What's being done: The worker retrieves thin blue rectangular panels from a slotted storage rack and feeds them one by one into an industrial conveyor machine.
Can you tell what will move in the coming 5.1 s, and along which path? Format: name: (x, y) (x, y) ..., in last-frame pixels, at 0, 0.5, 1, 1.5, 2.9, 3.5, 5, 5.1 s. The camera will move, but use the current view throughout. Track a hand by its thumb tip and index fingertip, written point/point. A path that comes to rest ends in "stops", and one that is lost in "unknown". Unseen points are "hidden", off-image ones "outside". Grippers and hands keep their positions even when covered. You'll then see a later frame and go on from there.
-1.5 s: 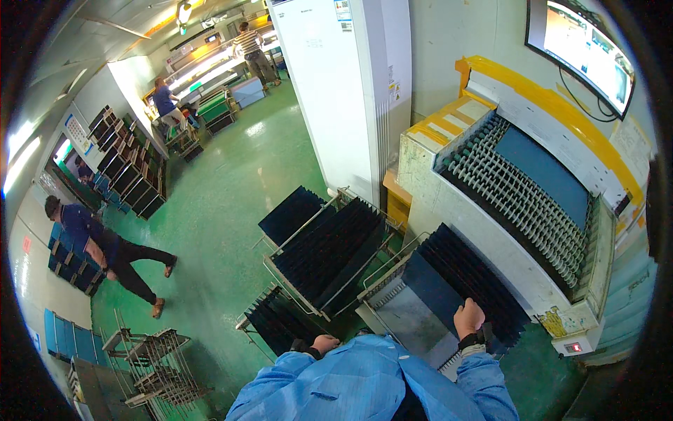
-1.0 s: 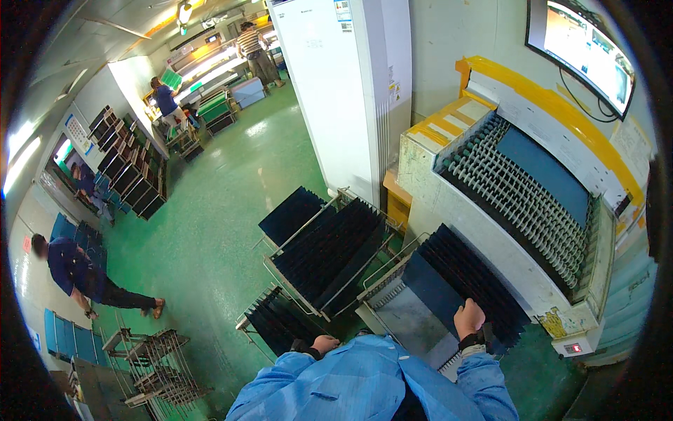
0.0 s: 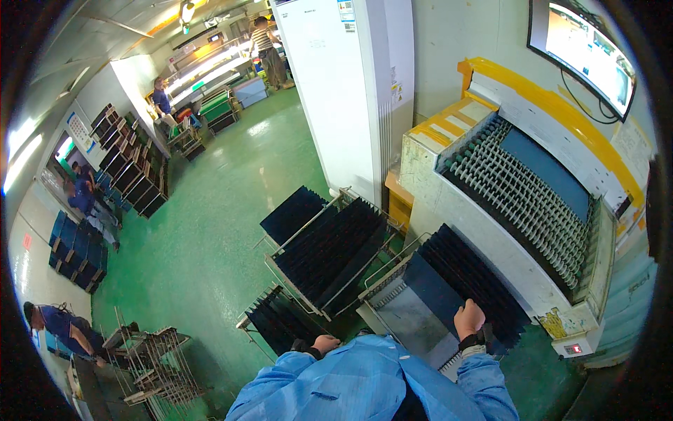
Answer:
thin blue rectangular panel: (441, 299) (440, 299) (440, 299) (441, 299) (440, 298) (442, 299) (537, 205) (538, 204)
right hand: (463, 308)/(467, 308) (462, 308)/(467, 308) (463, 308)/(468, 308) (463, 309)/(468, 308) (465, 307)/(469, 306) (466, 309)/(470, 307) (544, 236)/(544, 234) (544, 233)/(544, 230)

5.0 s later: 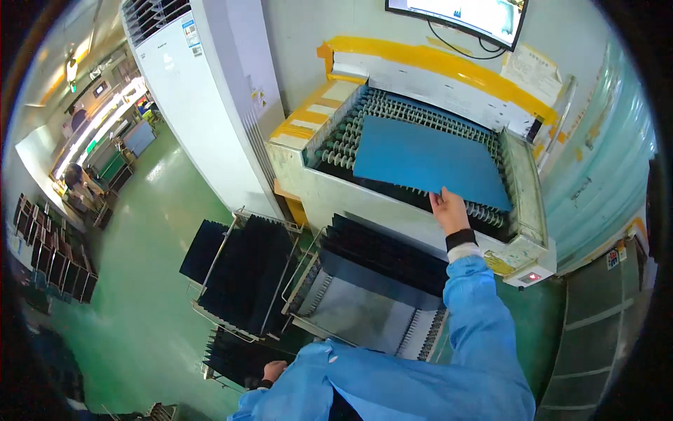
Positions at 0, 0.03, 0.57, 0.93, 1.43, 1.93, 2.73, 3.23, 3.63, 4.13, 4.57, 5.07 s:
thin blue rectangular panel: (429, 160) (430, 159) (428, 147) (435, 137) stops
left hand: (285, 364)/(284, 363) (284, 364)/(284, 364) (284, 363)/(283, 365) (283, 362)/(282, 361) (298, 363)/(295, 365) (312, 376)/(312, 370) (318, 386)/(309, 376) (301, 379)/(291, 381) (249, 340)/(242, 335) (264, 303)/(256, 299) (271, 290)/(263, 290) (267, 283)/(260, 286)
right hand: (446, 189)/(445, 187) (445, 185)/(444, 183) (428, 177)/(434, 168) (425, 175)/(432, 165) (395, 252)/(395, 244) (397, 289)/(401, 283) (397, 284)/(403, 283) (399, 283)/(403, 283) (398, 282)/(403, 282) (397, 285)/(402, 286) (386, 282)/(391, 284) (402, 271)/(409, 272)

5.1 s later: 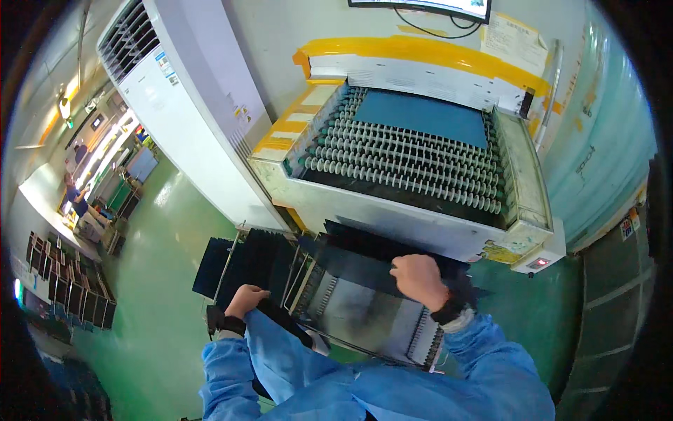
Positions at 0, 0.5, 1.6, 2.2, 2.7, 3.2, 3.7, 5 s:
thin blue rectangular panel: (381, 272) (404, 189) (416, 167) (423, 149) stops
left hand: (267, 294)/(261, 298) (263, 294)/(266, 299) (252, 327)/(270, 326) (249, 332)/(267, 331) (240, 291)/(259, 297) (272, 282)/(266, 292) (265, 272)/(262, 282) (268, 282)/(264, 290)
right hand: (394, 272)/(402, 272) (454, 230)/(453, 217) (433, 197)/(429, 197) (421, 197)/(408, 202) (428, 198)/(421, 201) (419, 200)/(423, 185) (416, 195)/(420, 182) (386, 297)/(387, 275)

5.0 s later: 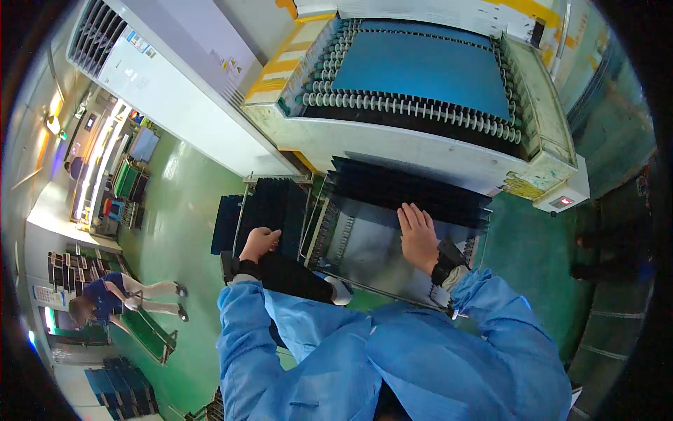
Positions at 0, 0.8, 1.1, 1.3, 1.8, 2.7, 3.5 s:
right hand: (405, 235)/(404, 211) (404, 224)/(403, 220) (402, 225)/(400, 219) (401, 227)/(400, 219) (401, 225)/(400, 218) stops

